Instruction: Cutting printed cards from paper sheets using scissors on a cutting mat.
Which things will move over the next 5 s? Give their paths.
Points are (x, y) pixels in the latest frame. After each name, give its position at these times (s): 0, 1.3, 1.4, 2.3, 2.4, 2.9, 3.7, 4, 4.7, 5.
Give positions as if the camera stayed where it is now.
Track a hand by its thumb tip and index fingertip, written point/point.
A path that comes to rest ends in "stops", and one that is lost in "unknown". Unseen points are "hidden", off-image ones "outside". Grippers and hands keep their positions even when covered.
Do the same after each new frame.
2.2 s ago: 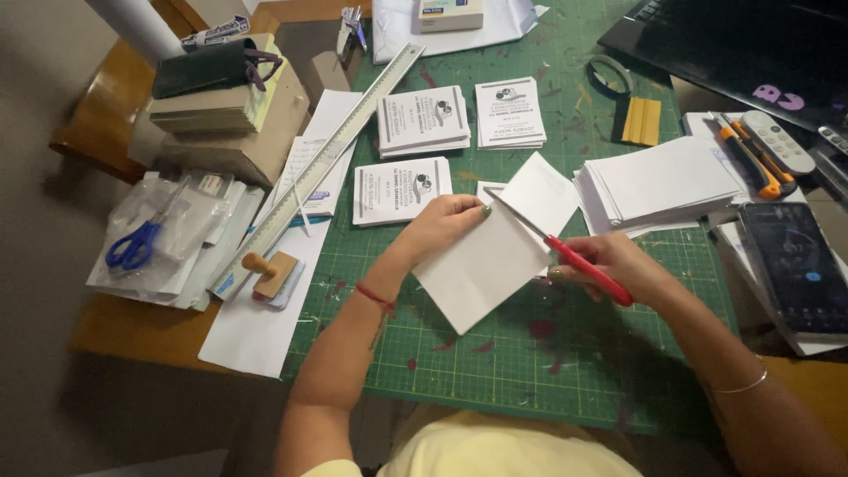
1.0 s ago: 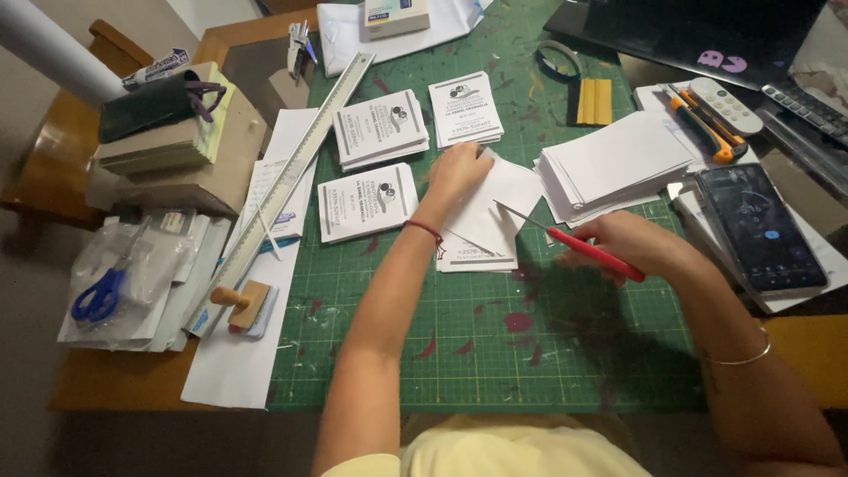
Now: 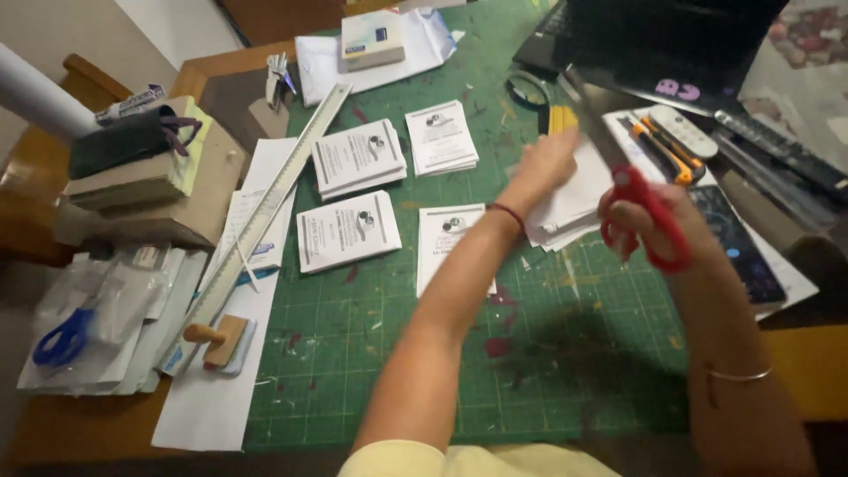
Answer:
red-handled scissors: (629, 183) (547, 219) (547, 218) (543, 219) (540, 220) (542, 222) (530, 246) (524, 261) (597, 186) (598, 183)
white paper sheet: (572, 192) (540, 189) stops
folded white printed sheet: (448, 238) (448, 238) (448, 238) (448, 238) (448, 238) (449, 245) (473, 266) (479, 287) (463, 283) (461, 274)
left hand: (561, 154)/(574, 132) (450, 265)/(439, 212) (449, 270)/(437, 215) (442, 297)/(440, 225) (443, 295)/(442, 226) (424, 237)/(425, 235) (393, 209)/(393, 187) (450, 250)/(460, 221) (441, 261)/(456, 244) (430, 257)/(453, 242)
right hand: (611, 208)/(603, 215) (528, 237)/(518, 215) (528, 237)/(519, 216) (526, 239)/(518, 220) (524, 241)/(517, 222) (523, 242)/(521, 216) (505, 266)/(500, 248) (506, 283)/(496, 260) (568, 217)/(565, 185) (566, 207)/(568, 183)

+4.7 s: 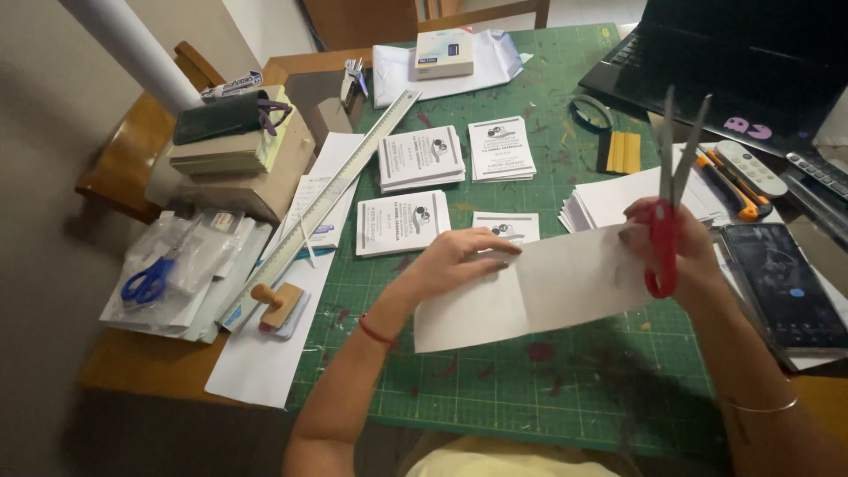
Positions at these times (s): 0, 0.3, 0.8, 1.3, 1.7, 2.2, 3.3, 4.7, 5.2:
red-handled scissors: (668, 212) (670, 209) (603, 267) (584, 270) (581, 272) (571, 277) (565, 277) stops
folded white printed sheet: (523, 288) (523, 279) (460, 199) (478, 205) (485, 208) (494, 214) (510, 224) (474, 267) (480, 289)
left hand: (503, 265)/(519, 251) (492, 259)/(516, 248) (424, 199)/(433, 172) (444, 216)/(451, 177) (448, 220)/(458, 186) (455, 224)/(460, 181) (470, 238)/(474, 192) (469, 219)/(472, 202) (484, 230)/(494, 245)
right hand: (634, 239)/(634, 208) (633, 229)/(637, 206) (587, 280)/(578, 253) (575, 290)/(561, 275) (575, 291)/(559, 276) (559, 292)/(555, 288) (555, 295)/(553, 295) (561, 296)/(562, 298) (555, 298)/(553, 301)

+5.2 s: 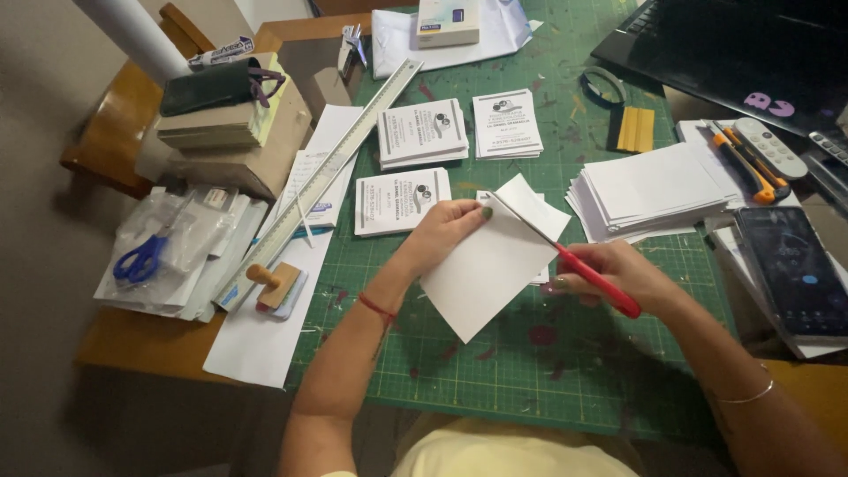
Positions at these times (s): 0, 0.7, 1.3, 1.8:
folded white printed sheet: (482, 272) (482, 269) (468, 276) (439, 239)
cut white paper card: (535, 209) (535, 209) (535, 209) (548, 222)
left hand: (489, 211)/(498, 226) (491, 210)/(494, 228) (482, 224)/(482, 240) (434, 191)/(446, 202)

